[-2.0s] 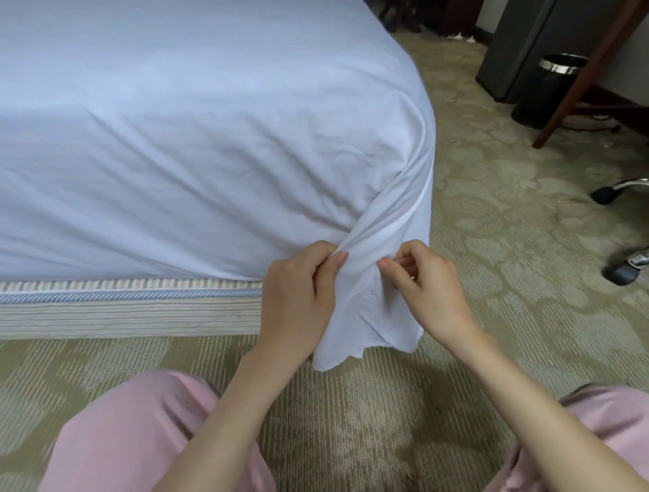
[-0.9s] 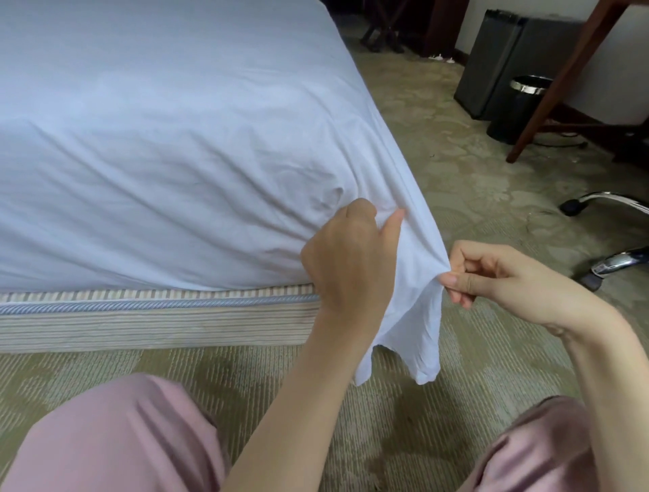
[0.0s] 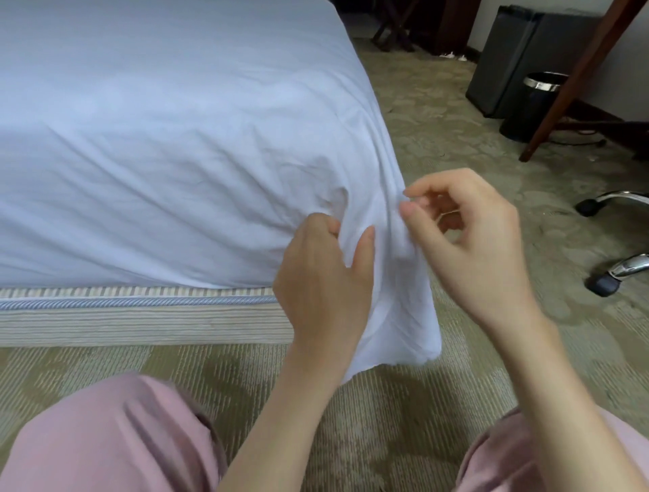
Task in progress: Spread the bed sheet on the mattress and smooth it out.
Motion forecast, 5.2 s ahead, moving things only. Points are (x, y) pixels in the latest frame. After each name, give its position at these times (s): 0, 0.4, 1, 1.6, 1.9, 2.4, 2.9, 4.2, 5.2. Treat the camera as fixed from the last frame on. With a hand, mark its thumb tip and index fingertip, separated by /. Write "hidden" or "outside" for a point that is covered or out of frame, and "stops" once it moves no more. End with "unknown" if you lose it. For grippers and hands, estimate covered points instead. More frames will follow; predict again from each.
white bed sheet: (203, 147) (189, 143) (184, 142) (167, 139) (171, 141) (134, 129) (155, 138) (192, 157) (194, 159)
left hand: (363, 218)/(341, 236) (327, 242)/(315, 258) (329, 249)/(313, 269) (329, 244)/(327, 270) (329, 256)/(331, 268) (285, 150)/(273, 148) (265, 202)/(272, 219) (289, 281)/(284, 286) (268, 255)/(304, 283)
right hand: (407, 204)/(406, 194) (384, 204)/(387, 220) (380, 216)/(388, 228) (321, 223)/(349, 241) (330, 227)/(349, 248) (334, 226)/(366, 256) (333, 229)/(367, 256) (325, 244)/(323, 270) (349, 287)/(336, 274)

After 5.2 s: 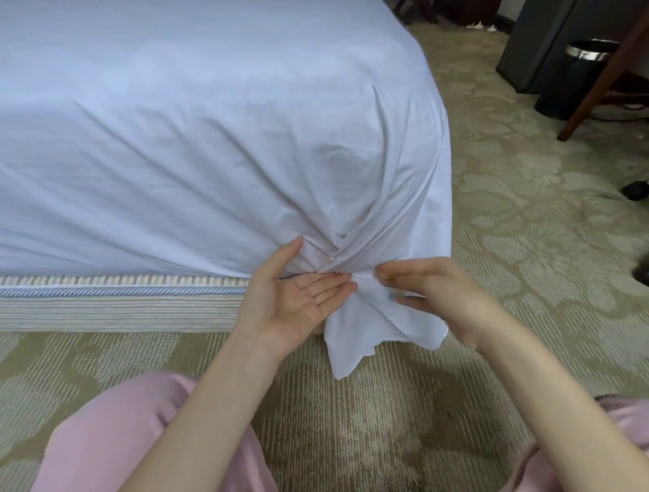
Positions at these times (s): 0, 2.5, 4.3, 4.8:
white bed sheet: (228, 140) (194, 128) (291, 77) (254, 113)
left hand: (309, 243)/(342, 272) (263, 276)/(298, 269) (395, 202)/(393, 220) unknown
right hand: (392, 278)/(375, 264) (449, 211)/(438, 202) (405, 167)/(411, 169) (392, 123)/(392, 143)

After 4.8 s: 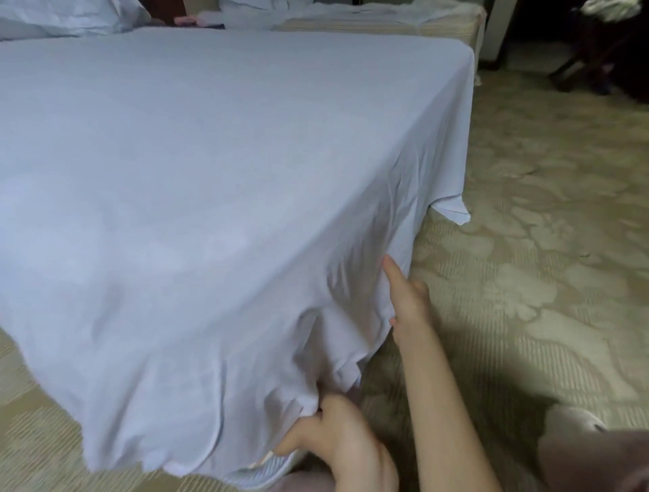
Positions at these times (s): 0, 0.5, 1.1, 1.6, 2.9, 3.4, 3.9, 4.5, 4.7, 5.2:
white bed sheet: (228, 208) (283, 215) (317, 175) (329, 186) (302, 230) (307, 210) (292, 191) (293, 185) (329, 167) (368, 136)
right hand: (387, 253)/(395, 268) (390, 251)/(371, 261) (389, 243)/(375, 262) (390, 255)/(386, 252) (392, 243)/(361, 248) (382, 237)/(341, 243) (382, 253)/(378, 265) (429, 204)/(425, 205) (429, 176)/(420, 182) (419, 180)/(415, 185)

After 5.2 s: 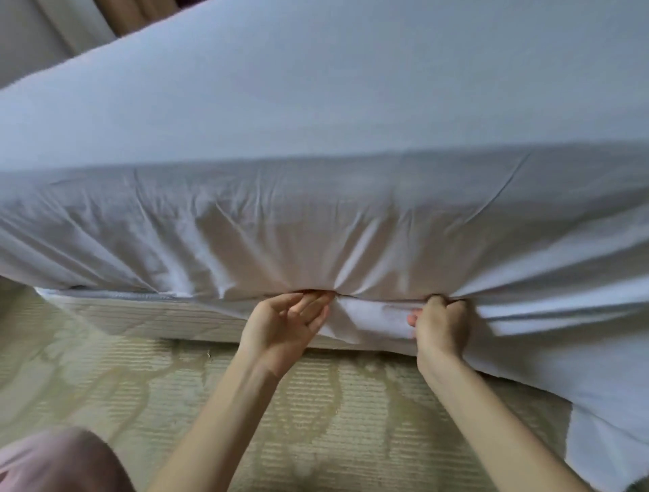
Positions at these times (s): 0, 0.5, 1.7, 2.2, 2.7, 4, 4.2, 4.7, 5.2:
white bed sheet: (355, 172) (332, 170) (267, 170) (282, 178) (296, 186) (377, 163) (464, 160) outside (590, 156)
left hand: (311, 300)/(326, 288) (304, 293)/(324, 287) (147, 251)/(221, 260) unknown
right hand: (438, 301)/(429, 302) (448, 294)/(429, 309) (422, 296)/(444, 292) unknown

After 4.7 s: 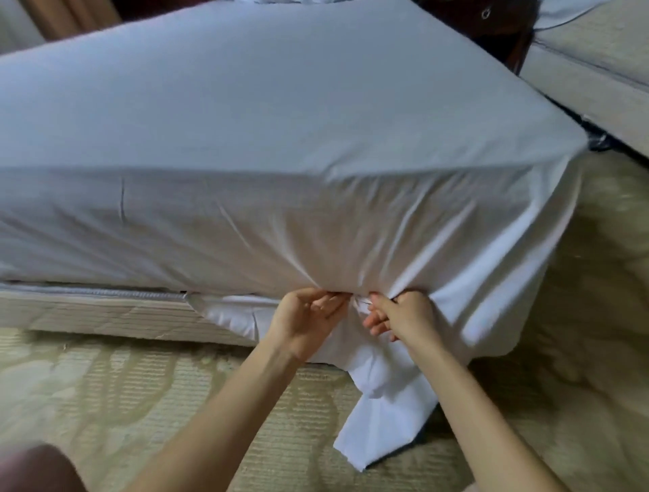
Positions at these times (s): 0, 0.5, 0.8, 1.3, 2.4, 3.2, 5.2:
white bed sheet: (309, 167) (276, 180) (270, 169) (272, 189) (283, 182) (240, 176) (432, 167)
left hand: (342, 293)/(340, 278) (347, 302)/(350, 292) (333, 302)/(348, 292) (203, 276)/(239, 286) (195, 262)/(251, 280) (202, 286)/(213, 288) (503, 293)/(508, 302)
right hand: (371, 292)/(370, 313) (379, 292)/(381, 319) (383, 304)/(377, 309) (363, 296)/(372, 270) (410, 291)/(409, 288) (408, 303)/(420, 310) (501, 323)/(501, 336)

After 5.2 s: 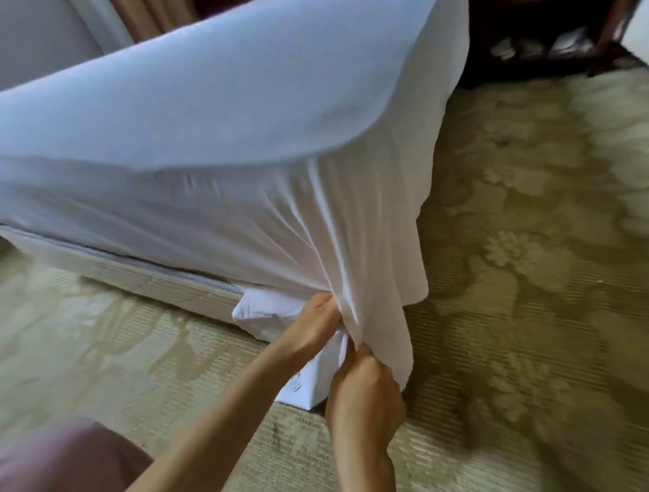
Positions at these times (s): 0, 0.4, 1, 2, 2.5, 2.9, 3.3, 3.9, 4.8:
white bed sheet: (274, 162) (206, 155) (199, 163) (174, 168) (172, 171) (175, 170) (178, 176) (178, 174) (189, 166)
left hand: (349, 300)/(362, 312) (316, 273)/(315, 297) (271, 262)/(269, 283) (312, 278)/(289, 305) (309, 324)/(317, 330) (254, 231)/(302, 241) (270, 207)/(309, 253) (309, 220)/(295, 234) (298, 230)/(294, 251)
right hand: (323, 330)/(341, 344) (273, 412)/(318, 375) (292, 306)/(339, 324) (280, 213)/(295, 177) (303, 256)/(317, 282) (287, 310)/(282, 315) (280, 271)/(333, 295) (307, 330)/(278, 329) (299, 332)/(301, 316)

